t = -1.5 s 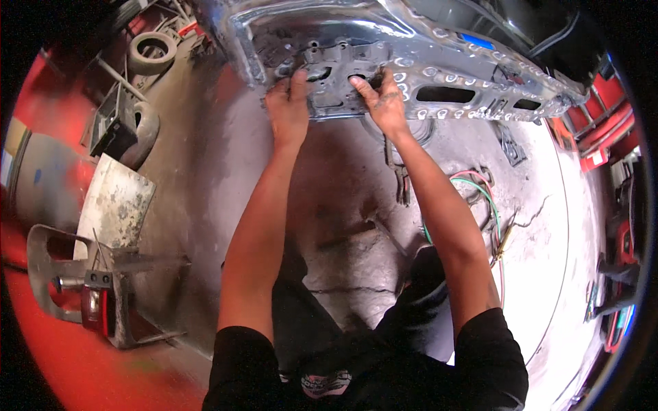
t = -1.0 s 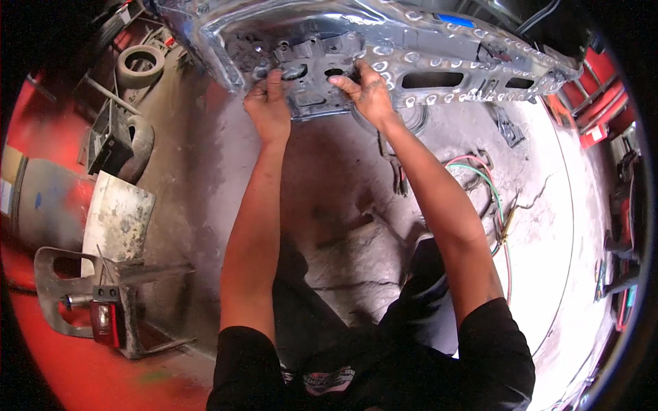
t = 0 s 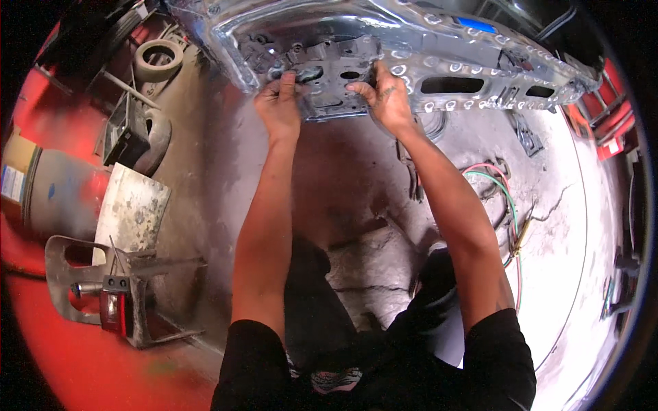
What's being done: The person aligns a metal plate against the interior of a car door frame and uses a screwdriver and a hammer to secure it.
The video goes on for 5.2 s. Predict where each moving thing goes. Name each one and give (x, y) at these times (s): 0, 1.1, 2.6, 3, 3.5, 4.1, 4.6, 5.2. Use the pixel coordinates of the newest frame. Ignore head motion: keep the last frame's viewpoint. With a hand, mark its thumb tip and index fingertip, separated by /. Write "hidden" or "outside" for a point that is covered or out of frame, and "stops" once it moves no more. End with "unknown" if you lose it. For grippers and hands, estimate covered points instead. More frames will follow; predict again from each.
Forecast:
left hand: (289, 73)/(299, 86) (291, 68)/(292, 87) (289, 73)/(291, 91) (284, 75)/(287, 91) (286, 75)/(289, 92) (289, 75)/(288, 94) (294, 81)/(289, 99) (290, 75)/(286, 94)
right hand: (349, 85)/(373, 73) (348, 84)/(375, 73) (350, 85)/(375, 73) (340, 86)/(367, 84) stops

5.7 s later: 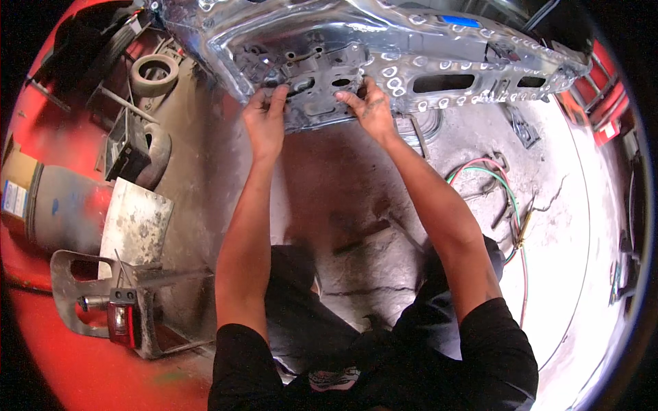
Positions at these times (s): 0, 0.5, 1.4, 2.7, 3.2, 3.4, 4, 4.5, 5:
left hand: (284, 87)/(283, 99) (285, 83)/(282, 101) (294, 77)/(287, 89) (290, 77)/(289, 90) stops
right hand: (338, 93)/(357, 93) (341, 93)/(361, 93) (345, 94)/(367, 90) (345, 93)/(365, 82) (344, 96)/(361, 86) (344, 97)/(361, 92) stops

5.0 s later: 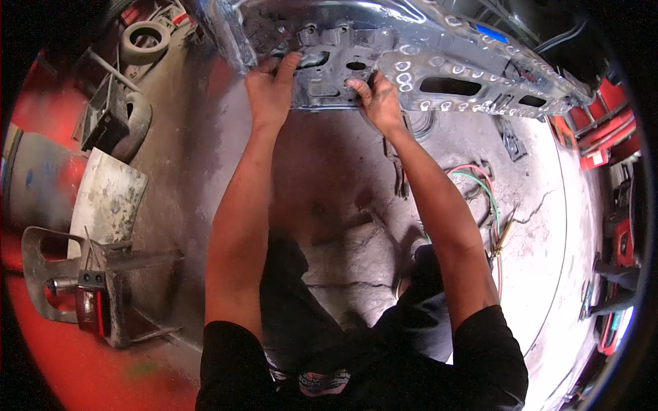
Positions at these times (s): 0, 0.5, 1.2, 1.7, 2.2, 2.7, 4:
gray stamped metal plate: (332, 67) (332, 65) (332, 66) (327, 68) (324, 68) (326, 68) (318, 61)
left hand: (296, 55)/(286, 76) (296, 53)/(286, 78) (295, 56)/(284, 77) (316, 62)/(302, 69) (493, 337)/(494, 319) (383, 134)/(362, 134) (322, 66)/(313, 79)
right hand: (349, 80)/(370, 84) (347, 80)/(370, 81) (346, 80)/(367, 79) (344, 80)/(366, 79) (345, 80)/(366, 78) (343, 80)/(367, 78) (301, 219)/(303, 202)

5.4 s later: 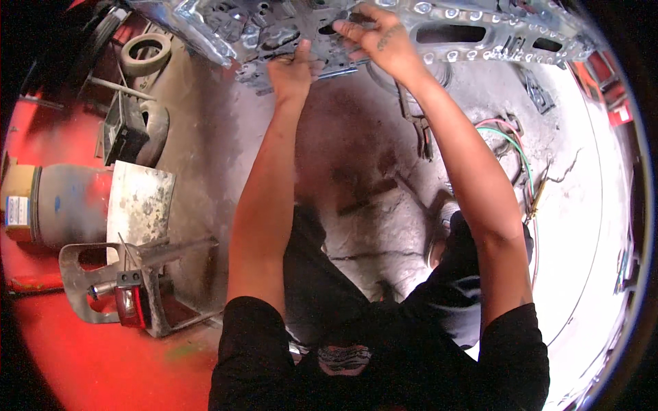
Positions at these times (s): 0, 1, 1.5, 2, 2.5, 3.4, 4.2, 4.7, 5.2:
gray stamped metal plate: (303, 35) (295, 33) (296, 35) (300, 36) (328, 104) (349, 174) (334, 175) (333, 174) (318, 162)
hammer: (405, 183) (405, 183) (405, 183) (405, 183) (405, 183) hidden (406, 196) (401, 184) (401, 184)
small screwdriver: (356, 21) (345, 54) (354, 59) (353, 46) hidden hidden hidden hidden hidden
left hand: (307, 42)/(313, 56) (308, 51)/(310, 58) (309, 53)/(308, 64) (313, 50)/(313, 61) (322, 135)/(340, 115) (328, 189)/(321, 172) (339, 211)/(333, 195) (341, 204)/(327, 179) (329, 185)/(315, 169)
right hand: (343, 27)/(343, 11) (344, 62)/(347, 53) (358, 65)/(348, 57) (336, 48)/(344, 47) (361, 81)/(364, 70) (402, 157)/(400, 142) (411, 206)/(411, 198) (378, 202)/(375, 191) (348, 193)/(348, 181)

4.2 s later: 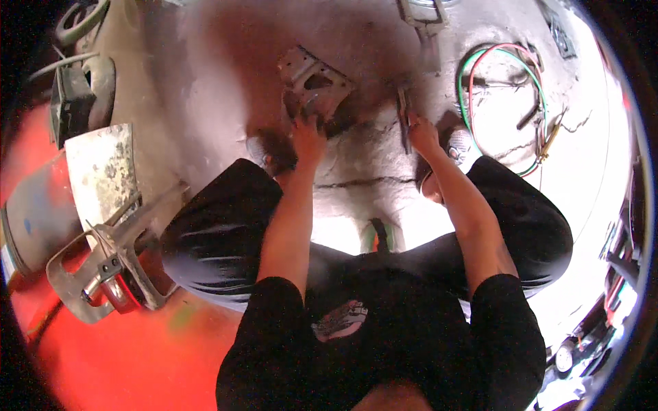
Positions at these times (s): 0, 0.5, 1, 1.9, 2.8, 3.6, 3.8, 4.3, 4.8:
gray stamped metal plate: (313, 86) (312, 85) (290, 74) (309, 81) (290, 77) (328, 82) (327, 80) (305, 67) (317, 71)
hammer: (403, 111) (398, 98) stops
dark wooden block: (347, 117) (347, 117) (347, 117) (349, 123) (349, 126) (353, 120) (355, 130) (346, 139) (348, 127)
left hand: (322, 129)/(313, 111) (323, 121)/(304, 92) (308, 101)/(288, 83) (312, 106)/(287, 89) (300, 92)/(284, 81) (319, 111)/(311, 98) (318, 107)/(309, 98) (294, 78)/(293, 78) (314, 72)/(320, 68)
right hand: (409, 123)/(409, 113) (369, 117)/(365, 104) (331, 105)/(330, 92) (377, 101)/(381, 96) (365, 119)/(368, 108) (382, 124)/(375, 111) (384, 121)/(378, 111) (368, 133)/(369, 120) (366, 113)/(357, 110)

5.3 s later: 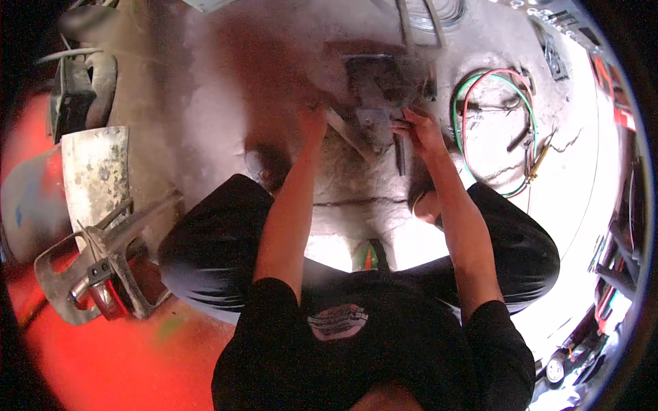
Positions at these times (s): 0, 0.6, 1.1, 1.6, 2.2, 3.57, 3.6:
gray stamped metal plate: (382, 95) (375, 93) (361, 98) (373, 96) (383, 106) (379, 112) (379, 112)
dark wooden block: (347, 134) (349, 154) (349, 154) (349, 154) (349, 154) hidden hidden
left hand: (325, 100)/(312, 96) (304, 136)/(293, 116) (321, 121)/(317, 107) (326, 131)/(319, 114) (304, 129)/(295, 124) (226, 96)/(221, 81) (227, 96)/(223, 82)
right hand: (405, 108)/(398, 106) (392, 111)/(386, 109) (379, 122)/(372, 115) (396, 117)/(393, 114) (406, 124)/(403, 125) (385, 136)/(381, 128) (385, 137)/(381, 129)

